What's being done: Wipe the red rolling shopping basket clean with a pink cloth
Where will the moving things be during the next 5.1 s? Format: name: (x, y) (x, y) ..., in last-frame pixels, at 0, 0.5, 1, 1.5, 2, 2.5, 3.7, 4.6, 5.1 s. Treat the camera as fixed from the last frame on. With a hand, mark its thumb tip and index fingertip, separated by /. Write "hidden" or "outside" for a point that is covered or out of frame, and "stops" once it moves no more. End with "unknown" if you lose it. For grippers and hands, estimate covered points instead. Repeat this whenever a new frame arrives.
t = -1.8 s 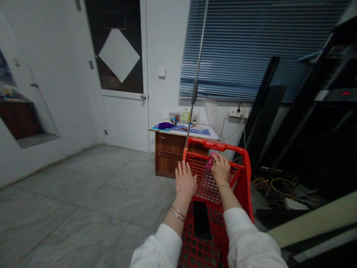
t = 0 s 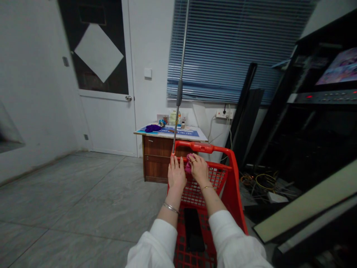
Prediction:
red rolling shopping basket: (205, 207) (205, 207) (204, 207) (205, 208) (205, 209) (204, 207) (213, 224) (215, 245) outside
pink cloth: (189, 164) (190, 163) (193, 165) (190, 163) (198, 163) (198, 163) (189, 174) (193, 183) (195, 188)
left hand: (181, 175)/(181, 159) (182, 175)/(182, 159) (181, 175)/(182, 158) (180, 174)/(181, 158) (180, 173)/(181, 158) (179, 172)/(178, 157) (183, 171)/(174, 158) (164, 195)/(147, 174) (184, 241)/(171, 211)
right hand: (192, 162)/(189, 157) (194, 162)/(192, 157) (196, 160)/(195, 156) (197, 158)/(196, 156) (200, 160)/(200, 156) (201, 161)/(200, 157) (191, 171)/(188, 167) (195, 180)/(191, 175) (199, 184)/(195, 179)

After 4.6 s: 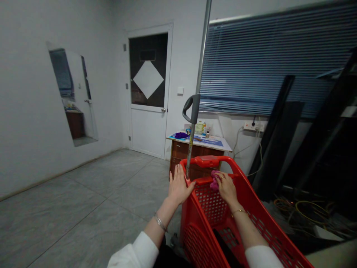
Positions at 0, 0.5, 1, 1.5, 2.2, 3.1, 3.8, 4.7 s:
red rolling shopping basket: (229, 222) (235, 232) (235, 227) (229, 220) (227, 219) (226, 215) stops
pink cloth: (215, 180) (216, 183) (217, 180) (210, 159) (202, 161) (202, 159) (221, 158) (200, 157)
left hand: (192, 181)/(181, 165) (206, 213)/(198, 189) (202, 213)/(201, 190) (200, 213)/(200, 191) (208, 215)/(204, 191) (209, 224)/(213, 196) (209, 225)/(213, 198) (217, 220)/(212, 196)
right hand: (216, 177)/(213, 174) (220, 181)/(217, 177) (218, 175)/(215, 172) (209, 157)/(208, 156) (201, 158)/(201, 156) (204, 157)/(201, 155) (222, 156)/(219, 155) (199, 158)/(195, 154)

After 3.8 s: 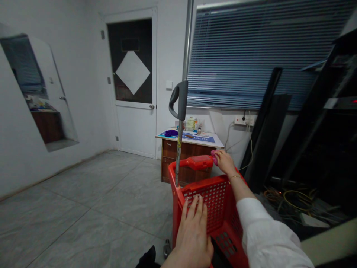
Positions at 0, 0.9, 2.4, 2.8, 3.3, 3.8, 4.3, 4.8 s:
red rolling shopping basket: (223, 225) (221, 224) (222, 220) (222, 224) (229, 235) (230, 235) (232, 237) (234, 238)
pink cloth: (215, 157) (191, 157) (216, 155) (196, 159) (214, 175) (202, 178) (200, 182) (195, 185)
left hand: (204, 240)/(207, 205) (213, 233)/(206, 203) (213, 237)/(211, 208) (212, 233)/(211, 207) (212, 229)/(209, 205) (210, 229)/(212, 218) (212, 232)/(213, 222) (213, 232)/(213, 225)
right hand: (215, 154)/(212, 153) (191, 159)/(186, 154) (217, 151)/(216, 151) (198, 158)/(195, 155) (211, 175)/(207, 171) (203, 178)/(198, 175) (203, 181)/(198, 176) (200, 182)/(195, 177)

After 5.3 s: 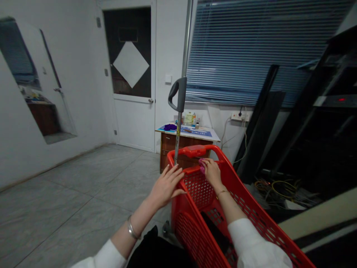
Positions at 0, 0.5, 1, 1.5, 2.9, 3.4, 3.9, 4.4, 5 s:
red rolling shopping basket: (221, 214) (227, 221) (230, 238) (226, 225) (205, 211) (206, 211) (206, 211) (203, 211) (201, 209)
pink cloth: (202, 166) (184, 190) (204, 221) (250, 259) (195, 209) (195, 209) (238, 233) (249, 242) (241, 241)
left hand: (186, 194)/(187, 175) (173, 188)/(184, 175) (180, 193)/(185, 179) (193, 201)/(192, 187) (189, 202)/(192, 195) (188, 201)/(192, 194) (191, 203)/(194, 195) (191, 207)/(195, 197) (189, 206)/(194, 197)
right hand: (203, 166)/(200, 162) (184, 191)/(186, 179) (200, 224)/(200, 206) outside/(245, 246) (196, 212)/(198, 200) (198, 211)/(199, 200) (237, 231)/(238, 221) (253, 242)/(252, 229) (247, 241)/(245, 229)

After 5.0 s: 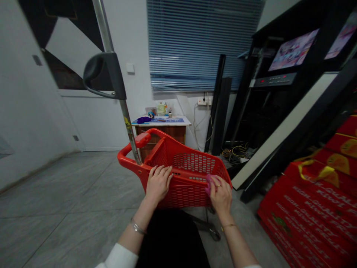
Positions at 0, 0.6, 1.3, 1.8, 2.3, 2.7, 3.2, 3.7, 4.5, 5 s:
pink cloth: (210, 185) (206, 184) (211, 184) (195, 182) (183, 181) (210, 181) (202, 183) (186, 183) (205, 186) (198, 186)
right hand: (212, 182)/(211, 177) (209, 183)/(207, 177) (212, 183)/(211, 176) (198, 182)/(196, 175) (184, 181)/(182, 173) (214, 179)/(213, 174) (205, 178)/(202, 174) (188, 179)/(185, 173) (207, 180)/(205, 177) (201, 182)/(198, 178)

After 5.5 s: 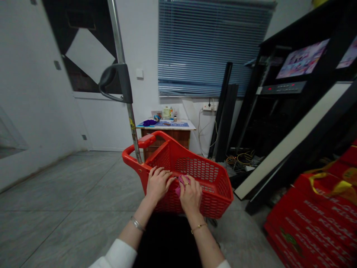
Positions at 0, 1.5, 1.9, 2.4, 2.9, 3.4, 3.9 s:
pink cloth: (182, 185) (183, 184) (215, 190) (213, 189) (199, 188) (186, 184) (207, 187)
right hand: (182, 183)/(181, 176) (183, 181)/(183, 175) (217, 188)/(217, 183) (216, 188)/(215, 181) (201, 187)/(199, 180) (187, 183)/(187, 176) (210, 185)/(210, 180)

